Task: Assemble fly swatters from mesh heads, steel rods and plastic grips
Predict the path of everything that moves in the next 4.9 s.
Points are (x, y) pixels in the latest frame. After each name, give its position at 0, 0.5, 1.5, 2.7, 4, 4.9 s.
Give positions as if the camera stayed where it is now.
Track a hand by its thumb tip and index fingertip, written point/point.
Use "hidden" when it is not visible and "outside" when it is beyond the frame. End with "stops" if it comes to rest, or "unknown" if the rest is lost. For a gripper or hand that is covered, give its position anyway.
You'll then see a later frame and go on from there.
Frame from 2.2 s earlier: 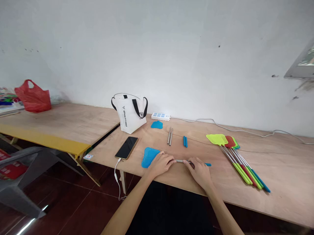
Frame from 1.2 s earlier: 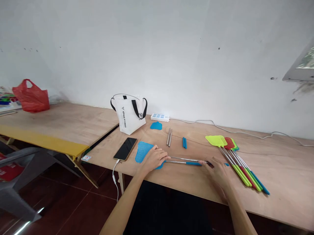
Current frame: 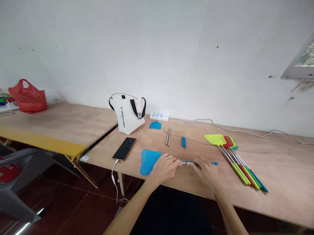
blue fly swatter: (181, 162) (177, 162) (177, 160) (173, 155) stops
blue fly swatter: (173, 164) (173, 164) (175, 164) (173, 161) (172, 157) (172, 157)
left hand: (178, 163)/(175, 167) (177, 164)/(173, 166) (176, 165)/(171, 166) (166, 159)/(167, 161) (178, 164)/(172, 168) (176, 164)/(172, 167)
right hand: (191, 161)/(197, 169) (185, 162)/(190, 170) (184, 162)/(188, 169) (193, 166)/(192, 166) (184, 165)/(183, 166) (194, 166)/(186, 165)

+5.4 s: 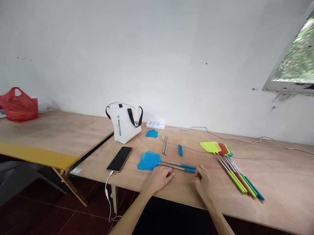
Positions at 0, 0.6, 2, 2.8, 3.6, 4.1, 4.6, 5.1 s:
blue fly swatter: (169, 163) (169, 164) (221, 160) (217, 160) (219, 163) stops
blue fly swatter: (168, 166) (167, 166) (218, 161) (214, 161) (218, 164) stops
steel rod: (166, 146) (166, 146) (166, 146) (166, 146) (166, 146) (166, 146) (166, 144) (175, 171)
steel rod: (164, 145) (164, 145) (164, 145) (164, 145) (164, 145) (164, 145) (164, 144) (173, 171)
left hand: (174, 174)/(168, 178) (174, 175)/(168, 179) (175, 174)/(169, 180) (175, 175)/(169, 180) (175, 175)/(169, 180) (175, 176)/(170, 180) (170, 153)/(168, 144) (181, 177)/(181, 178)
right hand: (197, 179)/(197, 179) (188, 173)/(182, 167) (223, 172)/(221, 166) (222, 172)/(219, 167) (206, 170)/(201, 165) (191, 174)/(187, 167) (181, 163)/(180, 155) (178, 158)/(176, 153)

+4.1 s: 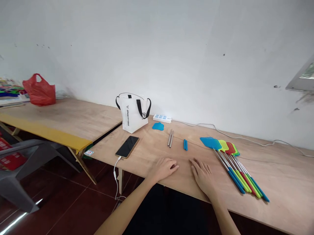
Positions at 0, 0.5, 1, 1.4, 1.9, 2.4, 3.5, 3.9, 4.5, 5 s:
steel rod: (172, 139) (171, 137) (178, 163) (167, 160) (165, 158) (166, 160) stops
steel rod: (169, 138) (169, 136) (176, 163) (165, 161) (164, 160) (165, 164) (164, 163) (165, 164) stops
blue plastic grip: (184, 144) (184, 144) (183, 144) (183, 144) (184, 150) (184, 154) (184, 162) (189, 159) (190, 160) (188, 161)
blue plastic grip: (187, 146) (187, 146) (185, 145) (185, 144) (186, 150) (188, 153) stops
left hand: (177, 168)/(173, 170) (174, 146)/(173, 137) (183, 169)/(183, 170) (176, 162)/(171, 160) (172, 162)/(170, 160) (176, 165)/(173, 163) (174, 161)/(171, 162) (175, 161)/(173, 163) stops
right hand: (193, 168)/(189, 161) (185, 157)/(183, 149) (181, 152)/(180, 147) (182, 151)/(181, 147) (183, 162)/(179, 156) (192, 164)/(188, 160) (191, 162)/(187, 161) (194, 161)/(191, 161) (197, 160)/(193, 162) (193, 162)/(190, 163)

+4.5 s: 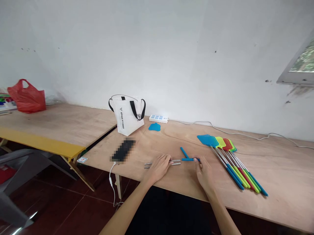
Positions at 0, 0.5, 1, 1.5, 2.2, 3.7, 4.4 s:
blue plastic grip: (188, 160) (185, 162) (178, 167) (176, 166) (178, 159) (182, 159) (182, 159)
blue plastic grip: (184, 153) (184, 153) (184, 153) (184, 153) (186, 154) (187, 161) (178, 164)
left hand: (173, 163)/(171, 164) (174, 164)/(172, 165) (175, 169)/(175, 167) (175, 169)/(176, 166) (171, 163)/(173, 163) (172, 162)/(172, 163) (172, 165)/(175, 164)
right hand: (196, 159)/(192, 161) (192, 161)/(189, 163) (183, 167)/(182, 170) (182, 167)/(180, 169) (187, 163)/(185, 159) (194, 158)/(193, 164) (184, 164)/(184, 167)

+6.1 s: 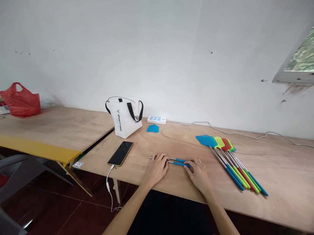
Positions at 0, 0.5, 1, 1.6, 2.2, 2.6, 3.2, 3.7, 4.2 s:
blue plastic grip: (180, 164) (181, 164) (187, 165) stops
blue mesh swatter head: (153, 128) (153, 128) (153, 128) (154, 126) (154, 133) (150, 146) (147, 151) (147, 151) (143, 144)
blue mesh swatter head: (153, 130) (153, 130) (153, 130) (155, 128) (154, 134) (149, 148) (147, 153) stops
left hand: (166, 163)/(169, 162) (167, 162)/(169, 162) (161, 147)/(159, 141) (160, 131)/(149, 126) (159, 135)/(157, 128) (151, 152)/(151, 140) (149, 157)/(149, 149) (147, 156)/(150, 147) (138, 152)/(144, 139)
right hand: (186, 165)/(184, 165) (188, 166)/(185, 162) (190, 167)/(186, 165) (190, 168)/(185, 166) (190, 168)/(185, 166) (193, 169)/(187, 168) (189, 168)/(187, 167) (188, 168)/(184, 165) (174, 175)/(173, 172)

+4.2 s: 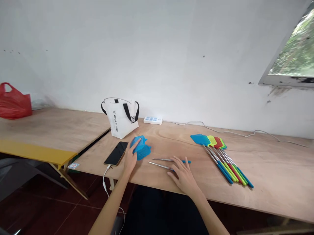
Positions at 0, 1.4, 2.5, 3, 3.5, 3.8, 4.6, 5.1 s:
steel rod: (168, 160) (169, 161) (173, 161) (175, 158) (174, 160) (174, 161) stops
blue plastic grip: (185, 161) (192, 176) (196, 176) (196, 176) (197, 177) (198, 178) stops
blue mesh swatter head: (139, 143) (145, 143) (149, 146) (152, 149) stops
left hand: (134, 152)/(140, 139) (145, 151)/(148, 140) (149, 152)/(152, 142) (150, 155)/(155, 146) (150, 157)/(156, 148) (152, 158)/(157, 151) (154, 159)/(158, 153) (155, 156)/(149, 141)
right hand: (169, 172)/(168, 169) (175, 166)/(170, 163) (176, 164)/(173, 163) (178, 163)/(174, 158) (177, 164)/(173, 160) (173, 166)/(174, 164) stops

